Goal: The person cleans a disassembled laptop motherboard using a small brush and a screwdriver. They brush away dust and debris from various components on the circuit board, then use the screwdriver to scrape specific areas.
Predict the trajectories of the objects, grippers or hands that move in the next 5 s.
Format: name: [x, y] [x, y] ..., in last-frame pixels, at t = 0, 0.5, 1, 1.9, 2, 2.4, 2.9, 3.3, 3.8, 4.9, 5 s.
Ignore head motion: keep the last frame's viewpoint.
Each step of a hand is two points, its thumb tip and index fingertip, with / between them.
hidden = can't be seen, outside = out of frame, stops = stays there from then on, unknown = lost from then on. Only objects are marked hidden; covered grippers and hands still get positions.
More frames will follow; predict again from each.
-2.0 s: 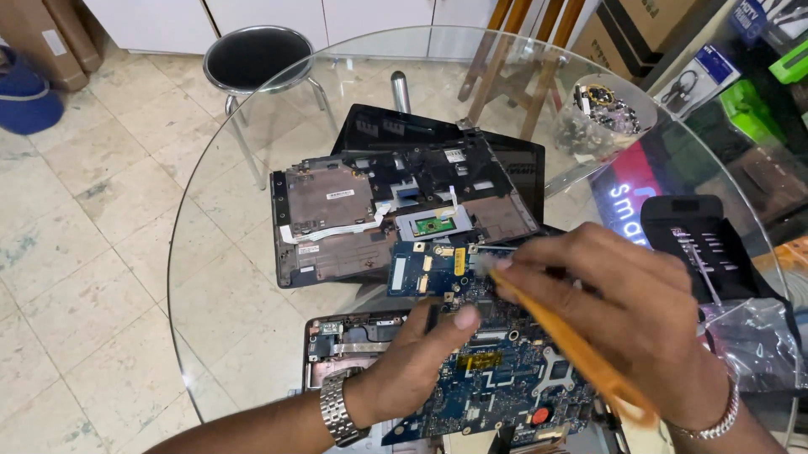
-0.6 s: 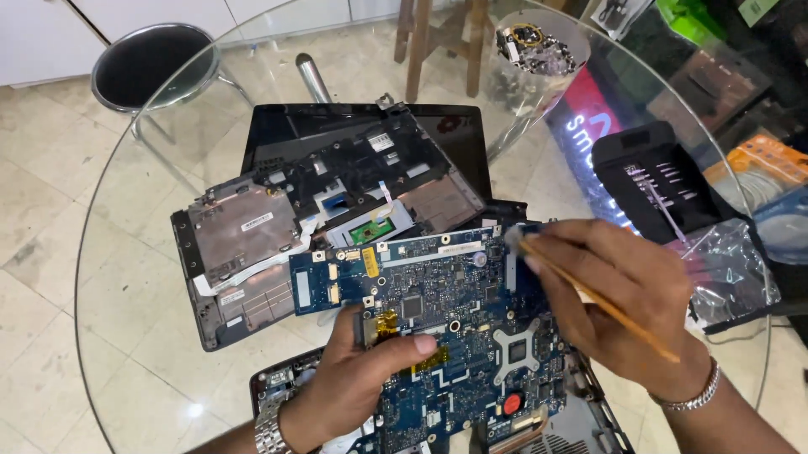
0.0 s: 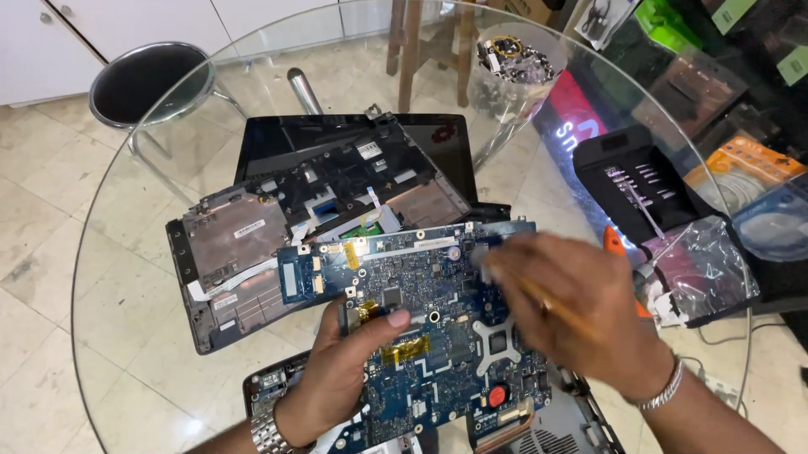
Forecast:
blue laptop motherboard: [436, 330] [431, 327] [430, 327] [395, 297] [393, 297] [379, 284] [361, 275] [374, 285] [366, 284] [387, 262] [398, 244]
small brush with yellow-orange handle: [540, 296] [534, 299] [504, 333] [479, 404] [508, 351] [531, 300] [492, 367] [589, 206] [581, 213] [544, 213] [557, 208]
left hand: [400, 314]/[378, 301] [377, 334]/[388, 304] [373, 335]/[391, 300] [286, 330]/[327, 278] [279, 338]/[319, 278] [300, 312]/[295, 280] [285, 313]/[273, 284] [278, 332]/[272, 303] [273, 326]/[259, 291] [207, 277]/[228, 258] [217, 262]/[317, 218]
right hand: [492, 263]/[479, 263] [483, 279]/[469, 270] [460, 293]/[447, 284] [451, 355]/[435, 329] [472, 310]/[464, 296] [486, 279]/[473, 264] [450, 325]/[443, 311] [527, 225]/[520, 213] [539, 235]/[522, 227] [521, 231]/[515, 232] [534, 221]/[528, 221]

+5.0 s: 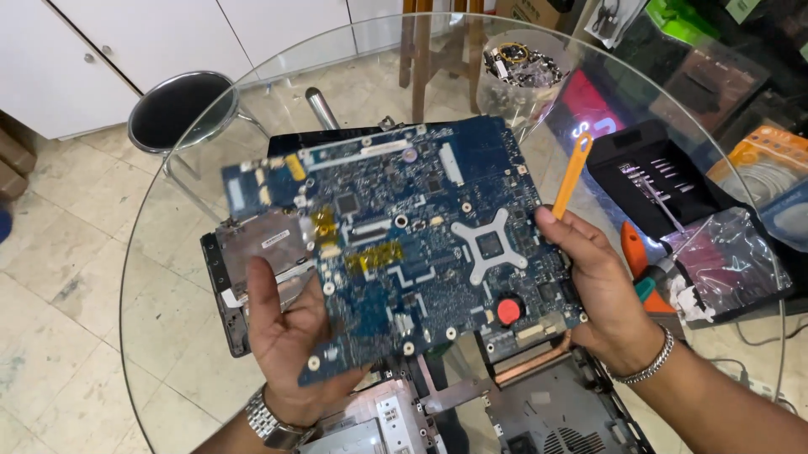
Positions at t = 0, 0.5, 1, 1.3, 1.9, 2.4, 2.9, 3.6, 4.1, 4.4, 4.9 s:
blue laptop motherboard: [409, 245] [415, 208] [368, 244] [366, 236] [400, 249] [404, 248] [425, 260] [426, 260] [437, 264] [439, 265] [441, 269]
small brush with yellow-orange handle: [562, 204] [562, 223] [527, 232] [595, 244] [538, 344] [500, 381] [493, 389] [477, 410] [478, 395] [477, 402] [477, 407]
left hand: [245, 267]/[333, 223] [420, 352]/[415, 328] [402, 312]/[410, 315] [389, 317]/[403, 307] [394, 353]/[416, 324] [376, 338]/[396, 292] [393, 348]/[411, 297] [393, 354]/[406, 303] [397, 369]/[408, 316] [400, 366]/[410, 315] [401, 374]/[411, 318]
right hand: [539, 218]/[535, 219] [535, 238]/[523, 248] [517, 250]/[508, 284] [533, 276]/[513, 260] [473, 329]/[462, 313] [459, 352]/[442, 337] [431, 379]/[421, 355] [433, 394]/[425, 375] [433, 398]/[421, 388] [429, 405]/[419, 394] [430, 409]/[420, 390]

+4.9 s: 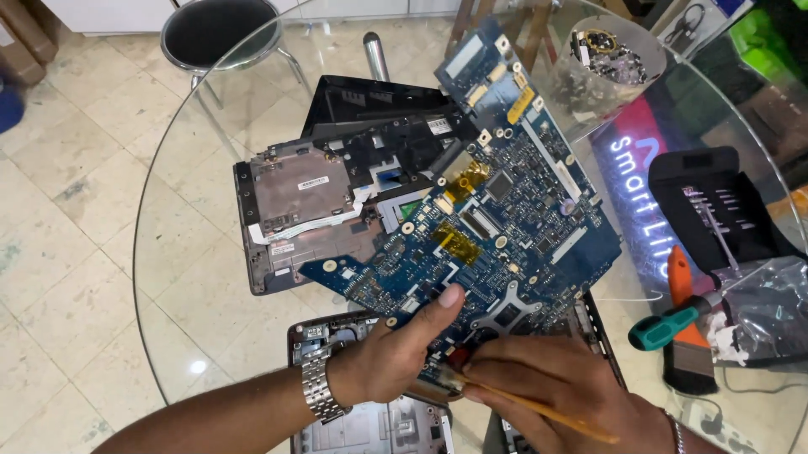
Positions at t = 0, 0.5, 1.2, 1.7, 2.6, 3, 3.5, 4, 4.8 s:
blue laptop motherboard: [487, 252] [486, 249] [478, 243] [478, 242] [478, 250] [473, 247] [459, 233] [481, 238] [478, 247]
small brush with yellow-orange handle: [530, 405] [544, 395] [614, 340] [525, 413] [649, 309] [640, 306] [606, 328] [481, 444] [559, 398]
left hand: [419, 348]/[449, 295] [422, 345]/[448, 291] [416, 337]/[446, 280] [413, 331]/[447, 279] [419, 340]/[460, 326] [422, 334]/[454, 320] [414, 322]/[448, 307] [445, 334]/[466, 284] [420, 332]/[460, 294]
right hand: [476, 395]/[467, 374] [490, 383]/[476, 363] [528, 311]/[531, 302] [483, 364]/[488, 341] [585, 276]/[575, 267] [568, 299]/[562, 285] [540, 312]/[542, 297] [458, 431]/[433, 391] [500, 345]/[500, 332]

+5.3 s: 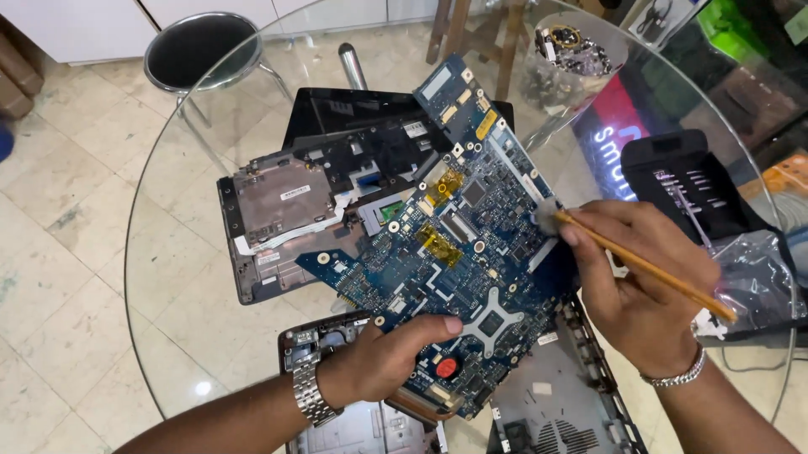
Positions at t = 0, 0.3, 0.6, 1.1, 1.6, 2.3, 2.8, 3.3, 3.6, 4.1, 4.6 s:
blue laptop motherboard: [466, 260] [473, 263] [479, 269] [475, 270] [474, 271] [441, 241] [420, 221] [403, 211] [411, 215] [432, 237] [445, 216]
small brush with yellow-orange handle: [638, 262] [646, 264] [627, 288] [616, 285] [660, 252] [648, 232] [647, 225] [565, 323] [545, 353] [603, 280] [556, 323]
left hand: [403, 348]/[449, 323] [405, 352]/[457, 328] [406, 359]/[461, 331] [402, 358]/[457, 331] [404, 357]/[457, 331] [375, 330]/[429, 301] [375, 302]/[406, 281] [356, 302]/[394, 271] [370, 298]/[401, 277] [377, 320]/[412, 294] [390, 295]/[426, 274]
right hand: [557, 239]/[555, 234] [561, 243]/[554, 245] [546, 268]/[546, 262] [547, 268]/[547, 259] [571, 229]/[576, 228] [569, 224]/[571, 219] [570, 219]/[565, 214] [510, 314]/[510, 301] [490, 335]/[482, 318] [542, 267]/[541, 251] [514, 292]/[508, 274]

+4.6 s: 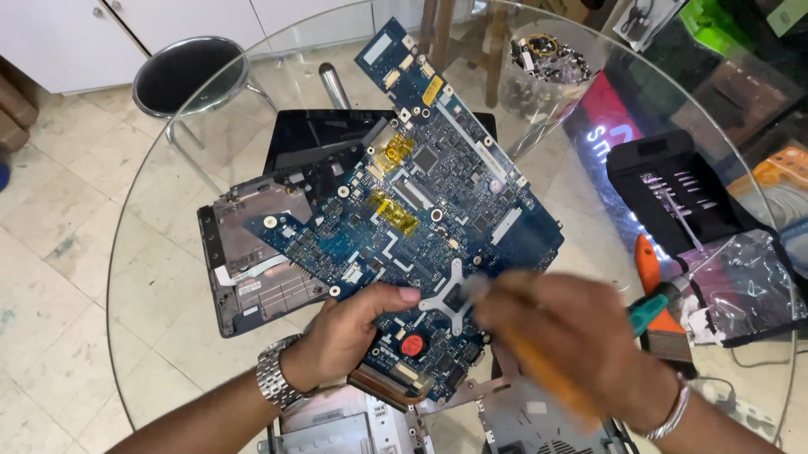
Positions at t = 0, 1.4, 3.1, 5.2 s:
blue laptop motherboard: [427, 235] [440, 313] [482, 316] [412, 255]
small brush with yellow-orange handle: [533, 353] [450, 363] [614, 253] [469, 383]
left hand: [375, 318]/[409, 296] [430, 412]/[404, 415] [414, 372]/[419, 402] [420, 358]/[412, 365]
right hand: [489, 320]/[481, 303] [372, 356]/[365, 333] [514, 229]/[512, 222] [417, 336]/[401, 320]

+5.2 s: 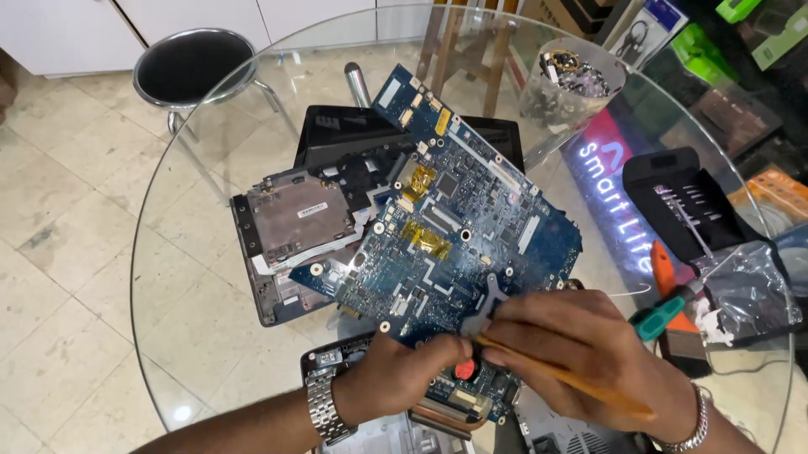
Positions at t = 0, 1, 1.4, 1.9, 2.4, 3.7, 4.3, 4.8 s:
blue laptop motherboard: [457, 255] [465, 258] [451, 252] [438, 239] [426, 234] [406, 209] [425, 229] [431, 240]
small brush with yellow-orange handle: [558, 372] [493, 424] [546, 376] [539, 366] [585, 370] hidden hidden hidden
left hand: [464, 356]/[459, 362] [424, 285]/[445, 285] [420, 285]/[424, 286] [402, 330]/[417, 282] [392, 328]/[403, 280] [379, 297]/[381, 251] [387, 303]/[387, 275] [391, 316]/[387, 287]
right hand: [498, 328]/[484, 312] [447, 400]/[438, 373] [467, 358]/[466, 333] [465, 360]/[462, 337] [492, 362]/[475, 364] unknown

